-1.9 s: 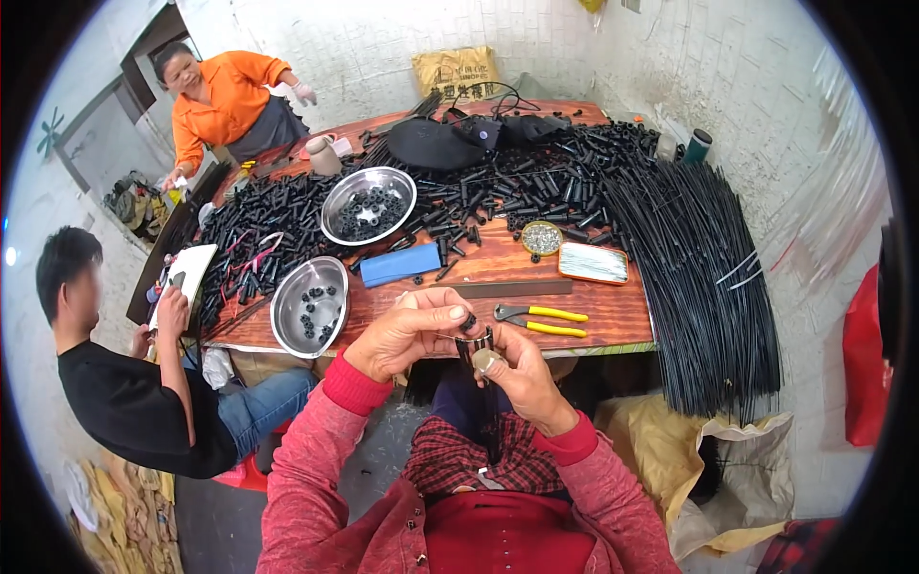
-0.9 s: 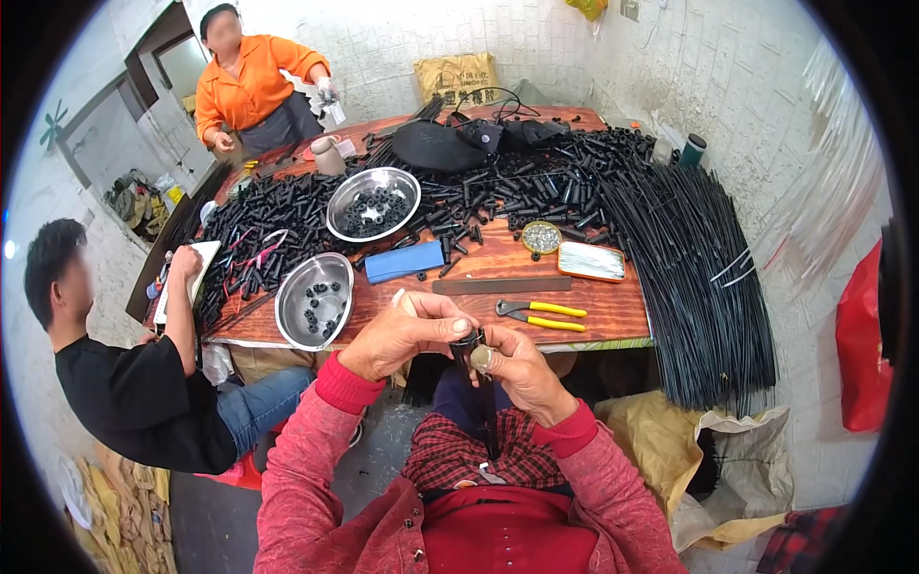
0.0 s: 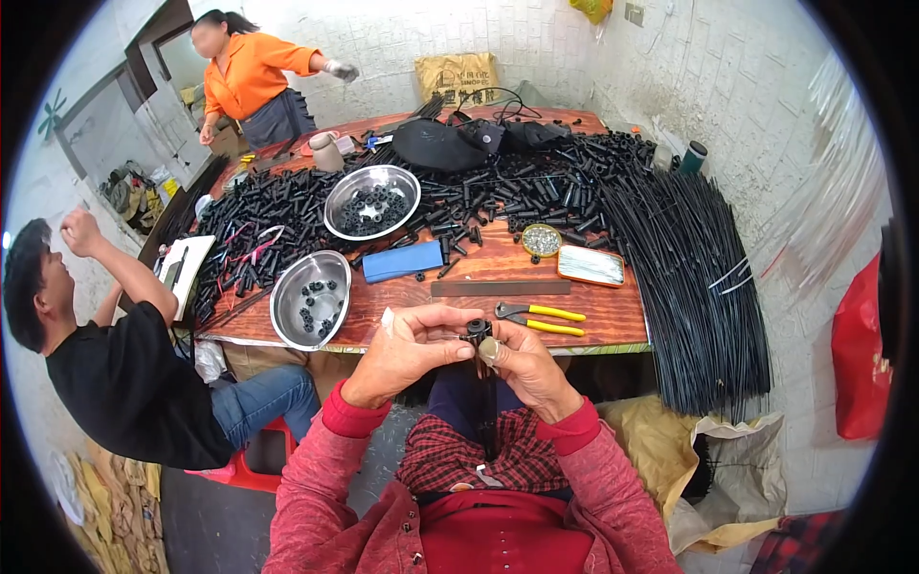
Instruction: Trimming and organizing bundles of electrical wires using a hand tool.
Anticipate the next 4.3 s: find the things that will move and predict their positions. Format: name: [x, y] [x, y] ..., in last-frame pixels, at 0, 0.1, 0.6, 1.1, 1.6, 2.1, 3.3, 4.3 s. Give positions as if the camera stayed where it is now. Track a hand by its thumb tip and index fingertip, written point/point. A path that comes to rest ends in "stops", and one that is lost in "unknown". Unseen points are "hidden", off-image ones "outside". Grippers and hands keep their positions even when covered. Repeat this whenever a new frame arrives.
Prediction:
wired bundle of black rods: [485, 395] [486, 394] [485, 394] [483, 405] [470, 371] [434, 383] [435, 388] [444, 383]
small black plastic cap: [477, 329] [477, 328] [478, 331] [476, 349] [459, 328] [430, 339] [419, 347] [434, 340]
left hand: [470, 350]/[477, 315] [469, 349]/[478, 315] [468, 346]/[477, 317] [467, 366]/[471, 344] [452, 340]/[453, 311] [429, 346]/[431, 319] [426, 357]/[429, 315] [441, 349]/[450, 319]
right hand: [484, 342]/[476, 343] [485, 342]/[476, 343] [488, 344]/[477, 342] [485, 363]/[475, 361] [466, 347]/[463, 347] [438, 361]/[439, 354] [431, 365]/[447, 366] [470, 364]/[472, 340]

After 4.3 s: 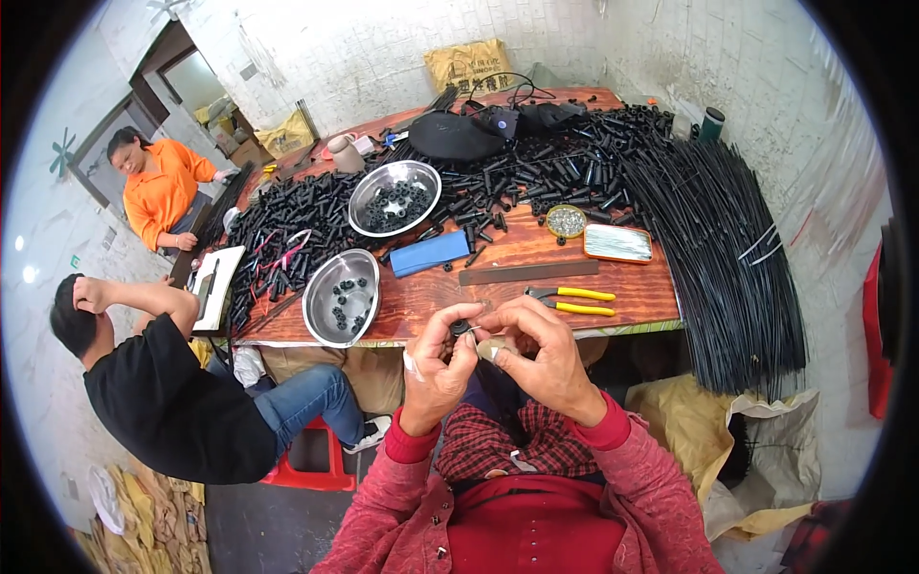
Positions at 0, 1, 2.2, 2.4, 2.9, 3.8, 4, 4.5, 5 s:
yellow-handled cutting pliers: [569, 300] [569, 300] [551, 319] [545, 311] [560, 349] [572, 358] [559, 340] [576, 349] [570, 341]
wired bundle of black rods: [471, 370] [486, 371] [500, 397] stops
small black plastic cap: [459, 329] [483, 324] [486, 319] [487, 319] [493, 325] [505, 333] [497, 326] [509, 337] [502, 333]
left hand: [467, 337]/[474, 307] [494, 332]/[491, 297] [497, 327]/[512, 298] [499, 327]/[511, 297] [500, 332]/[520, 306] [507, 340]/[531, 314] [503, 335]/[526, 308] [514, 348]/[541, 325] [508, 343]/[535, 318]
right hand: [495, 350]/[495, 326] [533, 324]/[532, 324] [590, 344]/[573, 311] [594, 324]/[575, 295] [577, 356]/[599, 367] [603, 381]/[607, 384] [598, 363]/[607, 328] [596, 375]/[579, 364] [602, 358]/[571, 328]

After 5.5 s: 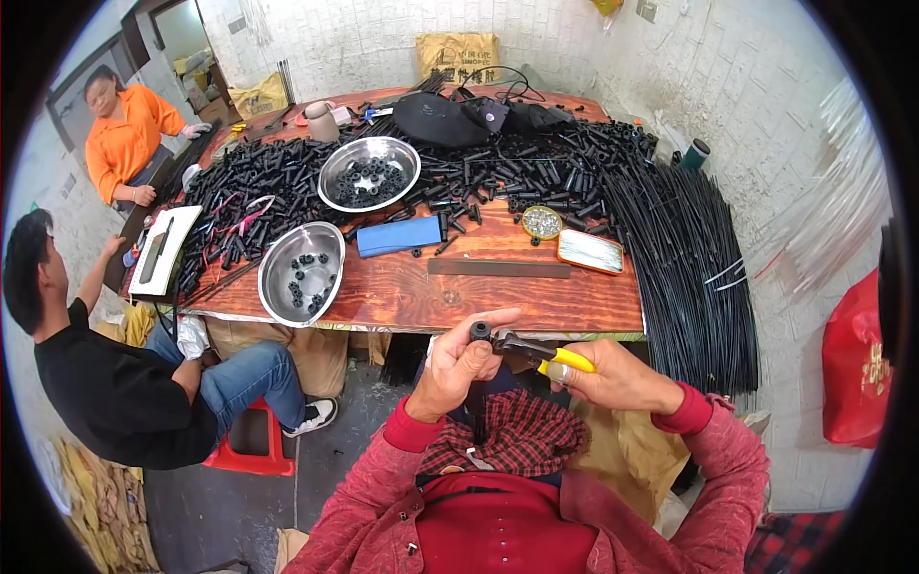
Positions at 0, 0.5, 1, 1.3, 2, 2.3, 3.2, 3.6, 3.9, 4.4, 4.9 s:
yellow-handled cutting pliers: [549, 356] [546, 357] [541, 358] [534, 359] [578, 242] [545, 227] [552, 212] [538, 302] [540, 348] [523, 408] [549, 336]
wired bundle of black rods: [477, 400] [477, 402] [474, 403] [476, 401] [477, 376] [480, 345] [451, 356] [470, 388] [473, 413] [465, 436] [473, 413]
small black plastic cap: [480, 331] [477, 333] [470, 332] [470, 329] [454, 309] [458, 285] [465, 276] [488, 300] [491, 325] [481, 348] [460, 340]
left hand: [489, 342]/[510, 310] [485, 345]/[510, 318] [473, 343]/[504, 320] [472, 341]/[503, 318] [457, 319]/[482, 295] [461, 293]/[484, 276] [470, 279]/[493, 268] [513, 304]/[517, 303] [519, 331]/[522, 326] [512, 362]/[513, 358] [486, 351]/[491, 354]
right hand: [555, 370]/[560, 381] [563, 369]/[547, 372] [551, 369]/[541, 382] [541, 372]/[537, 390] [579, 254]/[582, 252] [558, 231]/[557, 229] [558, 219]/[560, 208] [532, 297]/[540, 281] [539, 341]/[545, 323] [538, 372]/[531, 361] [523, 360]/[514, 342]

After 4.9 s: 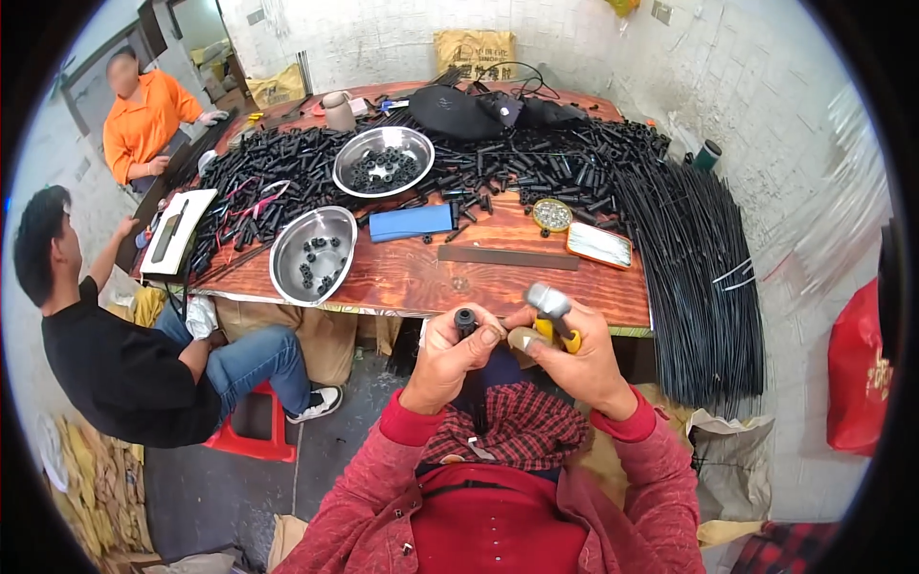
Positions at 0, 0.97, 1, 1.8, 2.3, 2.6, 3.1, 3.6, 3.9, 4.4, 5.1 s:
yellow-handled cutting pliers: [554, 319] [539, 290] [539, 290] [538, 301] [539, 326] [531, 317] [542, 330] [544, 324] [539, 321] [526, 320] [520, 326]
small black plastic cap: [465, 319] [477, 313] [477, 313] [480, 310] [466, 301] [499, 317] [476, 310] [477, 315] [474, 312] [456, 305] [461, 312]
left hand: [491, 331]/[495, 334] [472, 320]/[499, 294] [472, 320]/[499, 293] [476, 317]/[498, 291] [460, 310]/[488, 277] [498, 327]/[520, 305] [477, 319]/[503, 294] [482, 326]/[506, 301] [483, 320]/[502, 297] [443, 303]/[480, 278] [451, 316]/[485, 296]
right hand: [527, 342]/[519, 323] [506, 314]/[502, 316] [506, 315]/[502, 315] [503, 319]/[508, 307] [533, 339]/[547, 340] [539, 330]/[549, 328] [552, 349]/[554, 335] [554, 342]/[557, 352] [553, 337]/[562, 339] [536, 331]/[545, 316] [533, 338]/[545, 325]

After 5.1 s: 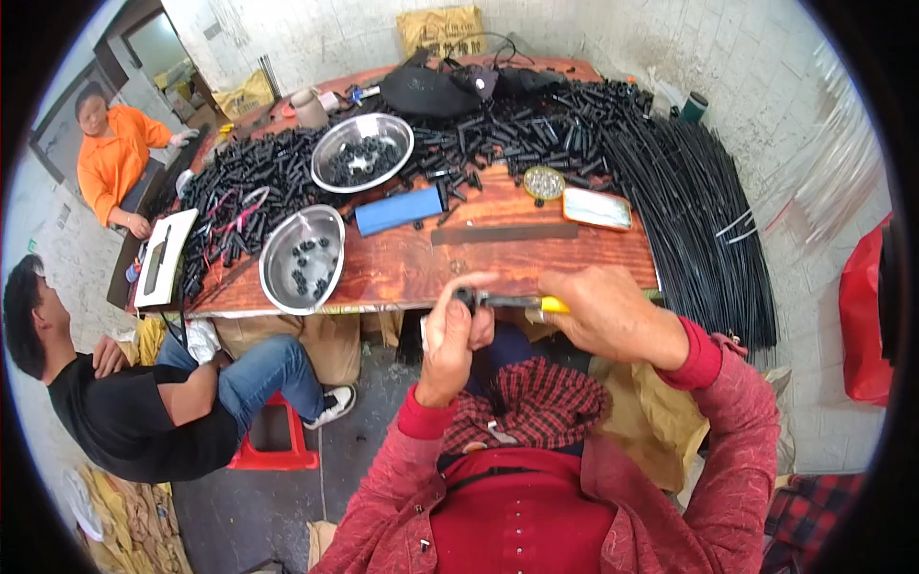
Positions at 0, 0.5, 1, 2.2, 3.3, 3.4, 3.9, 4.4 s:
yellow-handled cutting pliers: [528, 303] [540, 261] stops
wired bundle of black rods: [482, 373] [423, 348] [307, 378] hidden hidden hidden hidden hidden
left hand: [456, 303]/[488, 276] [393, 334]/[418, 320] [332, 387]/[335, 377] [406, 420]/[410, 416] [473, 401]/[475, 389] [473, 406]/[480, 386] [471, 399]/[475, 392] [471, 398]/[475, 390]
right hand: [544, 314]/[555, 299] [557, 278]/[557, 254] [561, 277]/[559, 249] [556, 268]/[554, 241] [547, 278]/[558, 247] [580, 283]/[590, 257] [678, 254]/[682, 250] [693, 229]/[694, 237]

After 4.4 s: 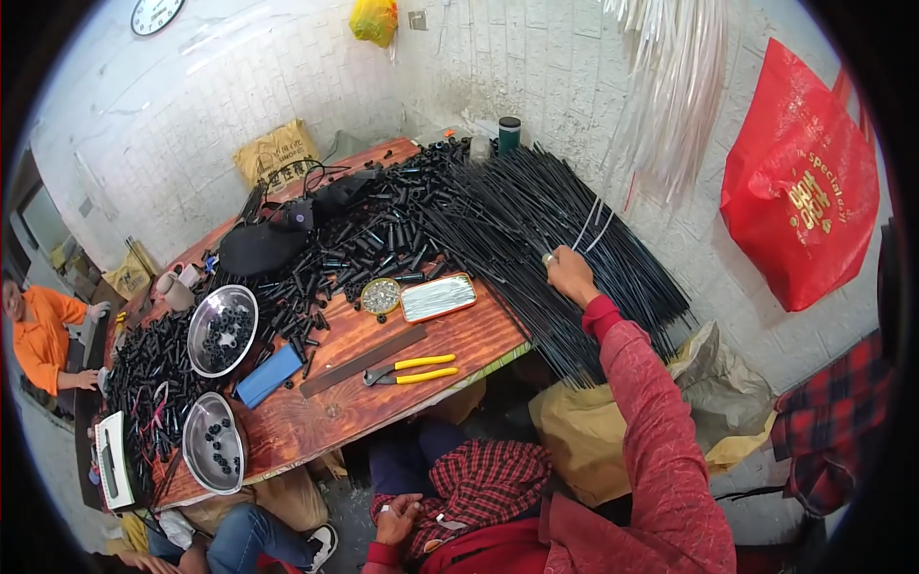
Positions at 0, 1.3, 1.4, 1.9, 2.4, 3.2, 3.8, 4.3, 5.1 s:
loose bunch of thin black rods: hidden [285, 304] [275, 313] [430, 455] [415, 443] stops
left hand: [418, 506]/[419, 497] [415, 505]/[420, 495] [412, 512]/[419, 502] [451, 570]/[473, 554] [411, 444]/[420, 439] [415, 446]/[425, 438] stops
right hand: [544, 259]/[550, 264] [303, 330]/[301, 340] [308, 350]/[309, 362] [462, 481]/[462, 492] [441, 466]/[442, 474] [441, 463]/[444, 472] [445, 457]/[440, 466] [445, 455]/[440, 465] [442, 462]/[437, 472]

